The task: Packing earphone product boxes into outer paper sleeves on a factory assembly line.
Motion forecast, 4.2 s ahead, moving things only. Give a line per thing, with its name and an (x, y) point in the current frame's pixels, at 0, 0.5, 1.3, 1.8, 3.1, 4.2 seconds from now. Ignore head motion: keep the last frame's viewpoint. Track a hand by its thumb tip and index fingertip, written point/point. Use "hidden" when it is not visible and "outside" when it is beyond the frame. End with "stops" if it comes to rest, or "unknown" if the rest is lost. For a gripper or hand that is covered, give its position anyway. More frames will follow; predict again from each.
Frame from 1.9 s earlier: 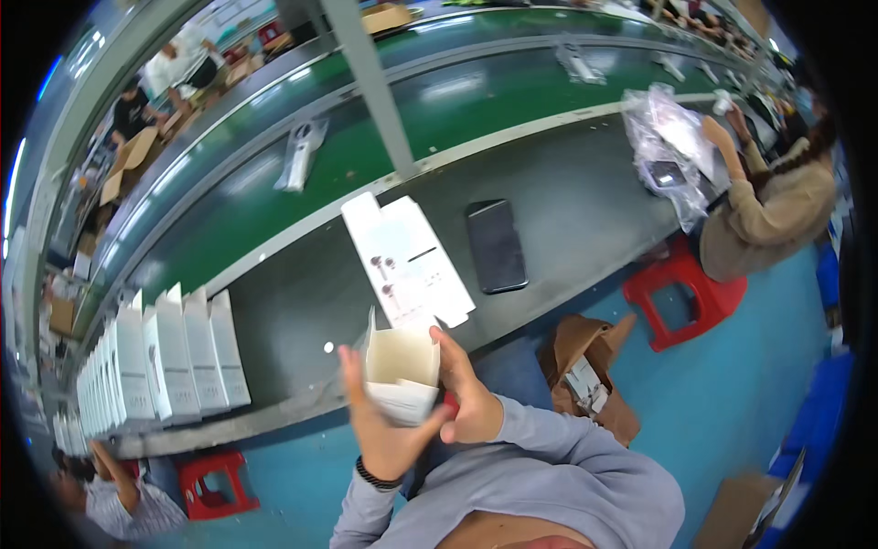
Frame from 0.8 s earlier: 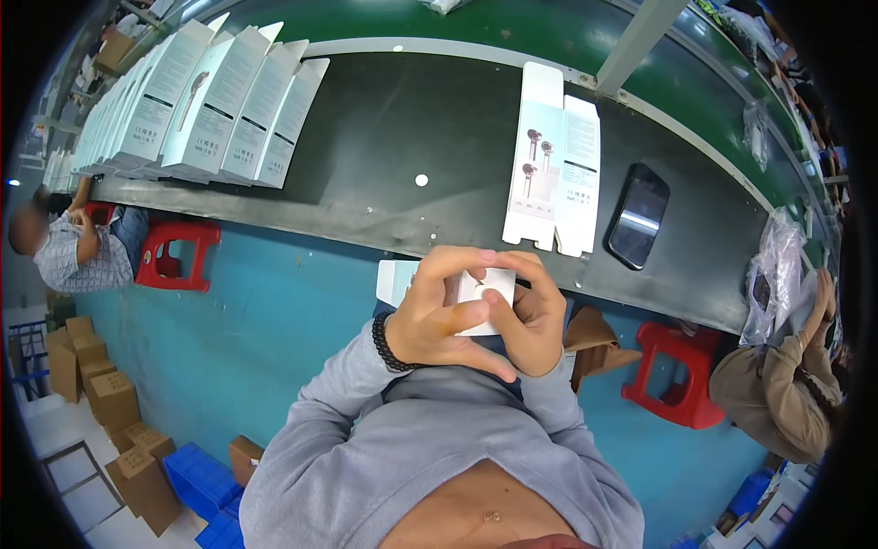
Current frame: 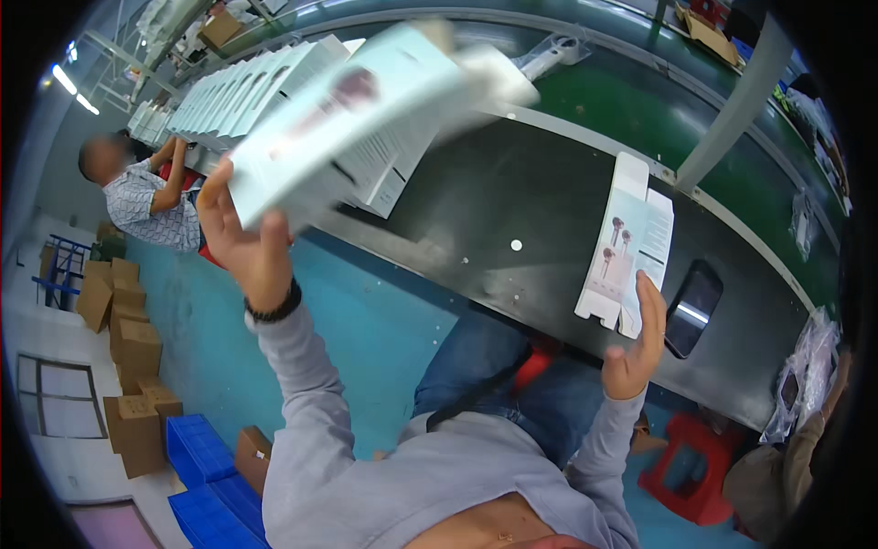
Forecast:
white and mint product box: (364, 124) (318, 96) stops
white and mint product box: (627, 247) (624, 254) (529, 346) (593, 355) (543, 361) (441, 163)
left hand: (276, 210)/(225, 166) (328, 135)/(266, 117) (519, 345)/(560, 330) (539, 428)/(576, 366) (539, 440)/(561, 379) (394, 200)/(320, 186)
right hand: (601, 350)/(638, 281) (589, 333)/(597, 307) (619, 370)/(623, 352) (537, 401)/(619, 315) (539, 371)/(561, 321) (582, 329)/(597, 293)

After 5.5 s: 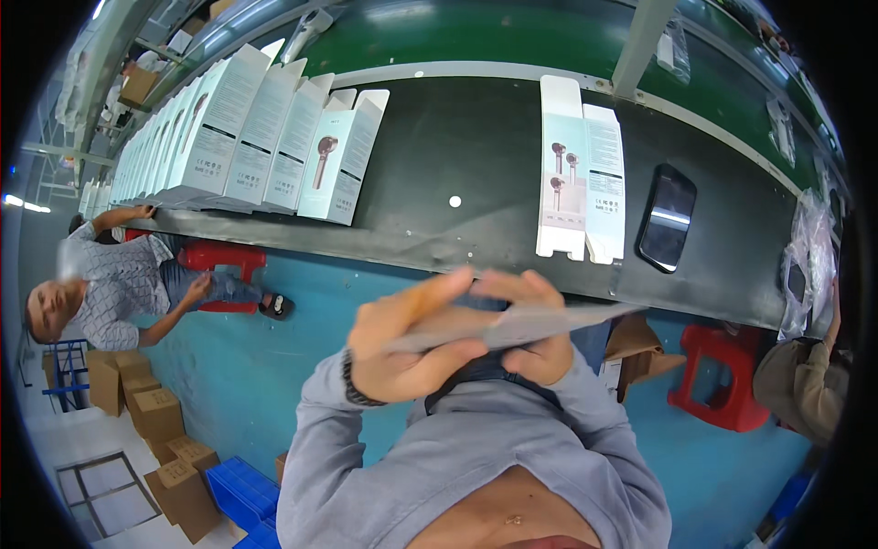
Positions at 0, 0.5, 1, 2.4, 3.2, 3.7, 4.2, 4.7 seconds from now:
white and mint product box: (340, 159) (340, 159) (340, 159) (340, 159) (340, 159) (340, 159) (340, 159) (298, 152)
white and mint product box: (501, 327) (492, 257) (510, 302) (443, 207) (430, 193) (419, 177) (209, 145) (206, 171)
left hand: (475, 341)/(455, 260) (512, 323)/(432, 212) (513, 337)/(518, 282) (362, 263)/(318, 206) (409, 238)/(368, 208) (398, 231)/(362, 200) (208, 198)/(181, 200) (348, 177)/(313, 156)
right hand: (506, 364)/(517, 277) (550, 364)/(557, 245) (504, 349)/(526, 272) (571, 327)/(606, 242) (577, 283)/(590, 246) (579, 277)/(587, 245) (576, 277)/(583, 248) (571, 276)/(578, 249)

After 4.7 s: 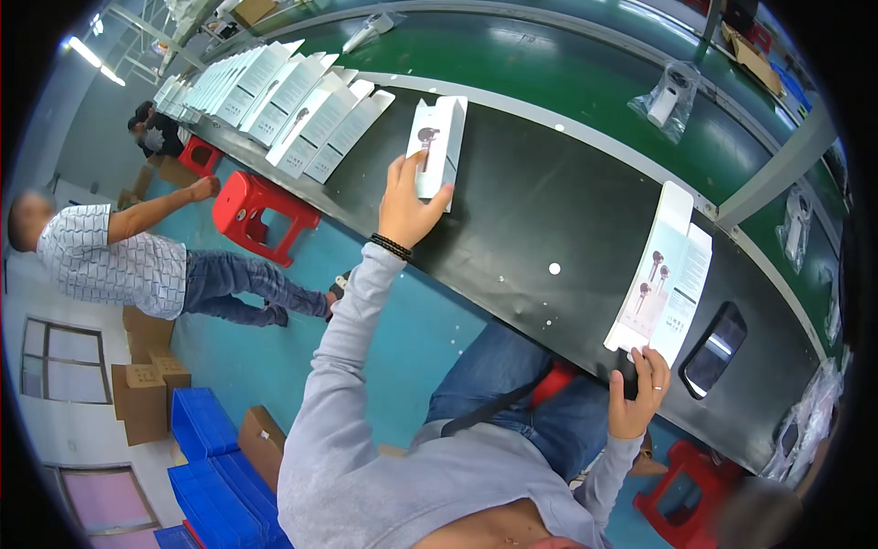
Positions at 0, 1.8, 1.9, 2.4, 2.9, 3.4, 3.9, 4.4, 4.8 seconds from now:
white and mint product box: (661, 279) (568, 304) (570, 310) (555, 325) (549, 328) (537, 340) (611, 353) (553, 368) (616, 364)
left hand: (451, 192)/(423, 155) (561, 383)/(614, 398) (551, 389)/(624, 400) (548, 416)/(628, 393) (549, 413)/(620, 371) (540, 419)/(618, 378) (604, 381)/(615, 317) (550, 428)/(610, 323) (591, 428)/(625, 332)
right hand: (618, 378)/(635, 355) (666, 444)/(657, 425) (665, 433)/(662, 413) (675, 400)/(665, 374) (653, 377)/(656, 356) (625, 395)/(630, 359) (617, 443)/(637, 359) (576, 403)/(572, 376) (596, 427)/(652, 341)

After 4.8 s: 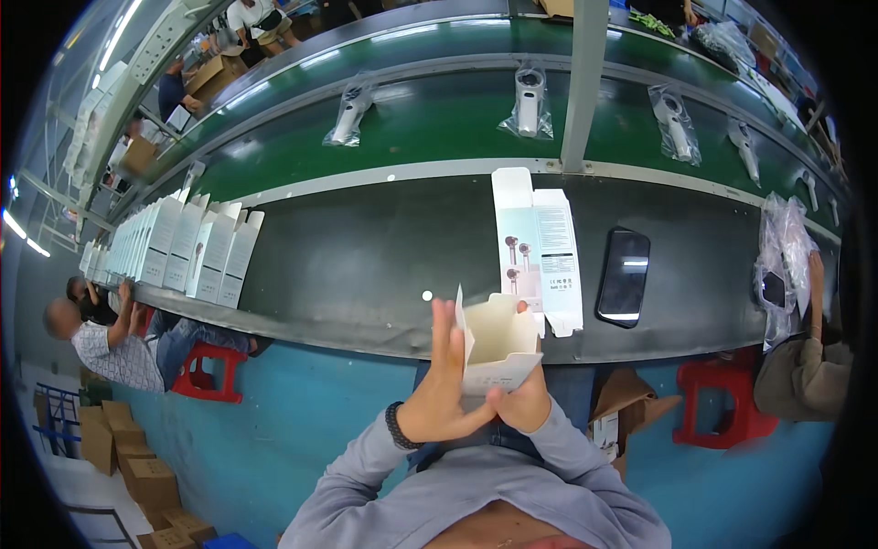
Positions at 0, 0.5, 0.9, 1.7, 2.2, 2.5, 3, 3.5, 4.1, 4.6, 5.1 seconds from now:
white and mint product box: (497, 343) (470, 376) (456, 376) (398, 385) (180, 248) (189, 247) stops
white and mint product box: (538, 254) (538, 254) (538, 254) (538, 254) (538, 254) (531, 262) (412, 341) (415, 363) (445, 366) (438, 360) (436, 347)
left hand: (502, 404)/(458, 318) (480, 391)/(475, 353) (491, 445)/(432, 377) (371, 406)/(349, 334) (172, 275)/(142, 295) (186, 277)/(155, 305) (455, 376)/(478, 396) (436, 409)/(477, 368) (459, 407)/(498, 349) (434, 386)/(405, 354) (450, 422)/(441, 323)
right hand: (489, 400)/(518, 308) (492, 395)/(500, 344) (466, 374)/(458, 356) (427, 416)/(428, 338) (488, 338)/(499, 289) (512, 356)/(512, 311) (517, 382)/(516, 368) (514, 359)/(499, 345) (494, 357)/(502, 334) (461, 394)/(472, 358) (484, 376)/(502, 322)

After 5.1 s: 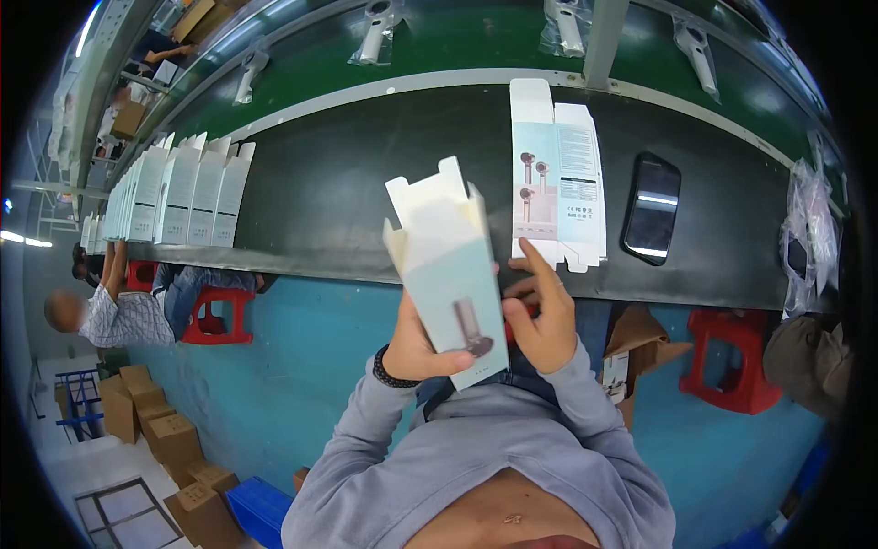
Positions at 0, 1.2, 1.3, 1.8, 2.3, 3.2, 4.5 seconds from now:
white and mint product box: (449, 274) (472, 329) (471, 323) (419, 344) (142, 203) (150, 194) (150, 194)
white and mint product box: (557, 178) (557, 178) (557, 178) (557, 178) (546, 173) (442, 278) (438, 309)
left hand: (464, 363)/(453, 246) (511, 398)/(451, 341) (514, 397)/(462, 340) (410, 379)/(407, 288) (140, 233)/(116, 259) (450, 323)/(428, 307) (442, 366)/(497, 298)
right hand: (502, 307)/(522, 245) (490, 323)/(490, 303) (490, 318)/(495, 288) (459, 391)/(490, 249) (523, 262)/(538, 193) (509, 302)/(508, 291) (535, 303)/(506, 264)

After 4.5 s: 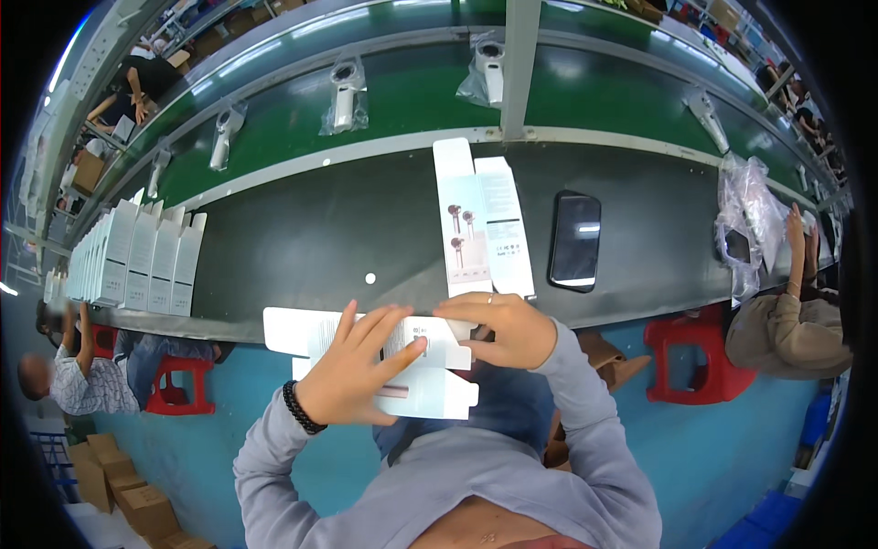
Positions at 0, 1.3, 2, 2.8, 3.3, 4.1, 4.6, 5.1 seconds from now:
white and mint product box: (384, 361) (389, 325) (419, 356) (414, 361) (291, 328) (193, 267) stops
white and mint product box: (484, 224) (484, 224) (484, 224) (484, 224) (484, 224) (468, 236) (381, 337) (398, 351)
left hand: (393, 412)/(432, 343) (408, 382)/(368, 293) (427, 377)/(413, 329) (465, 424)/(381, 352) (256, 381)/(189, 331) (214, 302)/(172, 316) (384, 388)/(389, 343) (401, 395)/(435, 345)
right hand: (470, 344)/(438, 312) (471, 355)/(472, 275) (430, 386)/(429, 319) (427, 358)/(423, 307) (392, 397)/(377, 330) (488, 333)/(486, 312) (450, 352)/(450, 344) (467, 352)/(447, 297)

